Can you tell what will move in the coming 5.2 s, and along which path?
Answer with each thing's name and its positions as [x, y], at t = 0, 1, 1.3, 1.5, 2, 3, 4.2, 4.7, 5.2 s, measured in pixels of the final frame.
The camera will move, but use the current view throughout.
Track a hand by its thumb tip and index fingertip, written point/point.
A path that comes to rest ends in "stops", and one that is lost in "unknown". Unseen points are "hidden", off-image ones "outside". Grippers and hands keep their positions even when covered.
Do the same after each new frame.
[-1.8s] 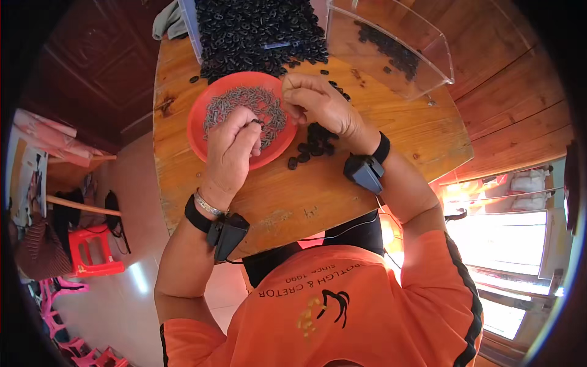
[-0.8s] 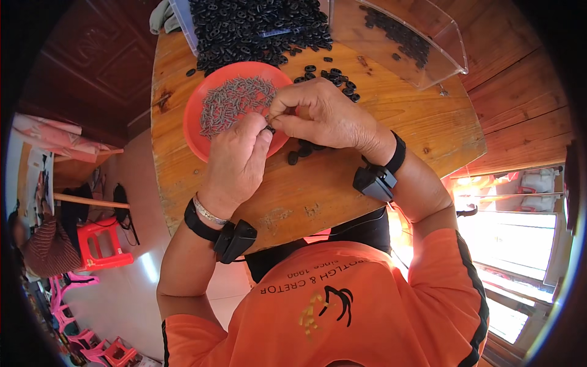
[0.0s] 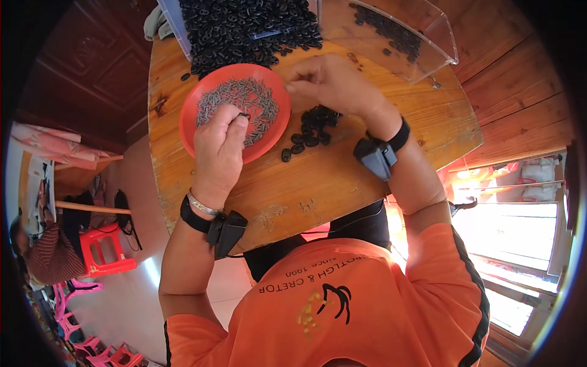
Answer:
small black plastic buckle insert: [244, 116] [242, 117] [242, 117] [243, 117] [256, 125] stops
black oval plastic buckle shell: hidden hidden hidden hidden [270, 91] [262, 113] [259, 114] [264, 108] [266, 111]
left hand: [243, 120]/[243, 122] [240, 120]/[241, 126] [241, 120]/[241, 126] [242, 119]/[242, 126] [251, 126]/[252, 134] [254, 132]/[253, 140] stops
right hand: [290, 90]/[291, 87] [308, 133]/[301, 125] [314, 116]/[301, 110] [314, 105]/[306, 100] [281, 87]/[265, 78] [270, 113]/[259, 106] [265, 111]/[257, 109] [272, 101]/[261, 102] [275, 103]/[261, 104]

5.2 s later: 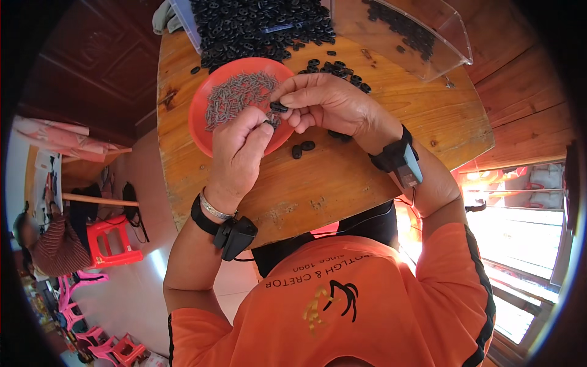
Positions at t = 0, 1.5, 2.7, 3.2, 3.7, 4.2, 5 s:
small black plastic buckle insert: [269, 123] [266, 119] [270, 127] [272, 128] [254, 118] stops
black oval plastic buckle shell: [278, 106] [269, 113] [267, 117] [269, 118] [260, 113] [260, 113] [270, 121]
left hand: [264, 126]/[266, 134] [265, 125]/[266, 129] [266, 131]/[265, 129] [268, 132]/[264, 131] [249, 122]/[256, 127] [243, 119]/[258, 121] [246, 116]/[261, 119]
right hand: [287, 98]/[273, 99] [279, 111]/[267, 108] [275, 115]/[270, 118] [280, 122]/[281, 123] [314, 77]/[317, 75] [270, 120]/[257, 107] [275, 133]/[275, 118]

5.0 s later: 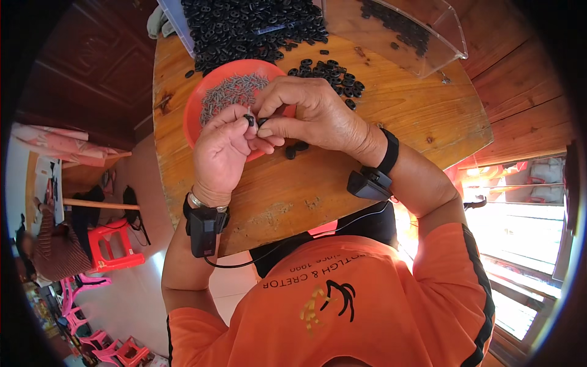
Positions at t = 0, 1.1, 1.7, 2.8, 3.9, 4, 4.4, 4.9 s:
small black plastic buckle insert: [249, 119] [261, 123] [261, 125] [257, 123] stops
black oval plastic buckle shell: [262, 122] [267, 102] [264, 110] [259, 117] stops
left hand: [238, 118]/[254, 121] [254, 123]/[262, 134] [258, 128]/[258, 139] [255, 125]/[253, 139] [254, 132]/[245, 115] [254, 132]/[244, 115] stops
right hand: [267, 134]/[267, 119] [272, 104]/[263, 100] [273, 111]/[266, 104] [269, 124]/[262, 115] [266, 134]/[249, 110] [266, 134]/[248, 110] stops

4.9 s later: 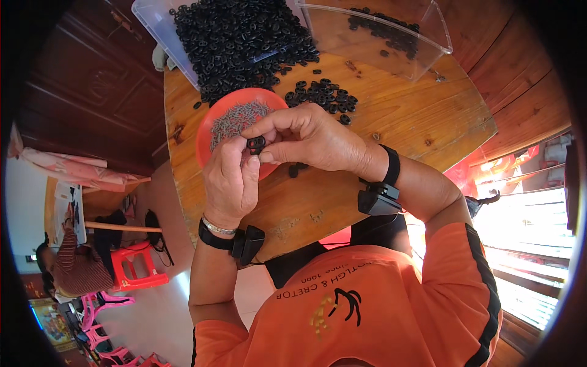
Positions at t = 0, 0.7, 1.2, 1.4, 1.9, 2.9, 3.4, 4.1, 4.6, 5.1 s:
left hand: [253, 158]/[245, 144] [253, 152]/[254, 160] [253, 154]/[252, 161] [252, 152]/[254, 160] [248, 150]/[254, 154] [250, 144]/[259, 153] [247, 145]/[256, 157] [271, 154]/[267, 155] [279, 160]/[276, 151] [270, 155]/[268, 148]
right hand: [264, 159]/[245, 138] [267, 157]/[247, 142] [267, 152]/[249, 140] [266, 161]/[248, 143] [265, 156]/[248, 137] [263, 157]/[253, 142] [263, 157]/[256, 148] [328, 53]/[320, 47] [325, 115]/[325, 110] [301, 120]/[298, 115]

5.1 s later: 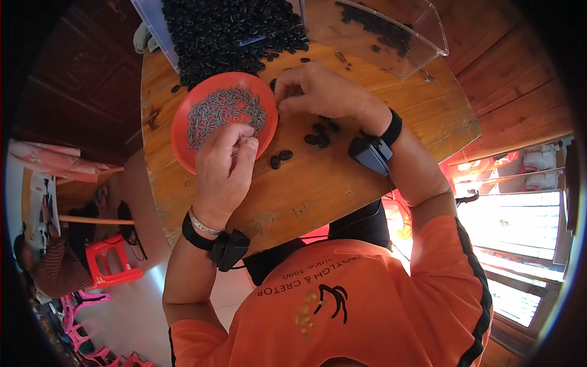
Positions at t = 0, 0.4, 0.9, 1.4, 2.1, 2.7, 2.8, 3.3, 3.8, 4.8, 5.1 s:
small black plastic buckle insert: hidden [226, 123] [186, 113] [203, 116] [205, 117] [208, 115] [210, 116] [218, 120] [218, 120] [218, 123] [223, 126]
left hand: [253, 144]/[250, 136] [230, 125]/[235, 133] [183, 116]/[192, 119] [198, 120]/[208, 121] [202, 120]/[209, 124] [205, 118]/[212, 122] [206, 119]/[213, 123] [215, 122]/[223, 129] [212, 123]/[223, 123] [217, 126]/[224, 133] [221, 130]/[219, 135]
right hand: [287, 109]/[283, 103] [236, 124]/[229, 120] [239, 114]/[230, 105] [248, 93]/[247, 89] [245, 132]/[240, 126] [231, 108]/[227, 111] [232, 99]/[227, 101] [227, 114]/[222, 116] [226, 116]/[221, 116] [227, 111]/[227, 113] [237, 115]/[238, 115]

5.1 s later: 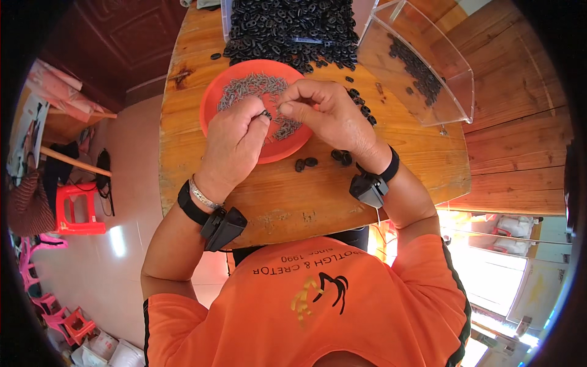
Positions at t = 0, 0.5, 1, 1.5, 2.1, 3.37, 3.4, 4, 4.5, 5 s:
small black plastic buckle insert: [266, 115] [271, 119] [271, 119] [264, 114] [264, 111] [255, 108] stops
black oval plastic buckle shell: hidden hidden hidden hidden [329, 84] [270, 117] [269, 117] [264, 112] [269, 106] [273, 100]
left hand: [263, 118]/[259, 122] [267, 122]/[261, 126] [269, 125]/[264, 126] [265, 119]/[261, 122] [261, 116]/[260, 120] [247, 109]/[257, 118] [247, 108]/[257, 118] [252, 109]/[262, 116] [250, 108]/[262, 113] [254, 113]/[259, 120]
right hand: [285, 109]/[283, 110] [285, 115]/[285, 115] [280, 117]/[281, 116] [316, 74]/[310, 65] [337, 82]/[331, 78] [274, 126]/[263, 114] [275, 126]/[264, 114] [275, 118]/[271, 111] [277, 109]/[271, 99] [285, 98]/[274, 92]

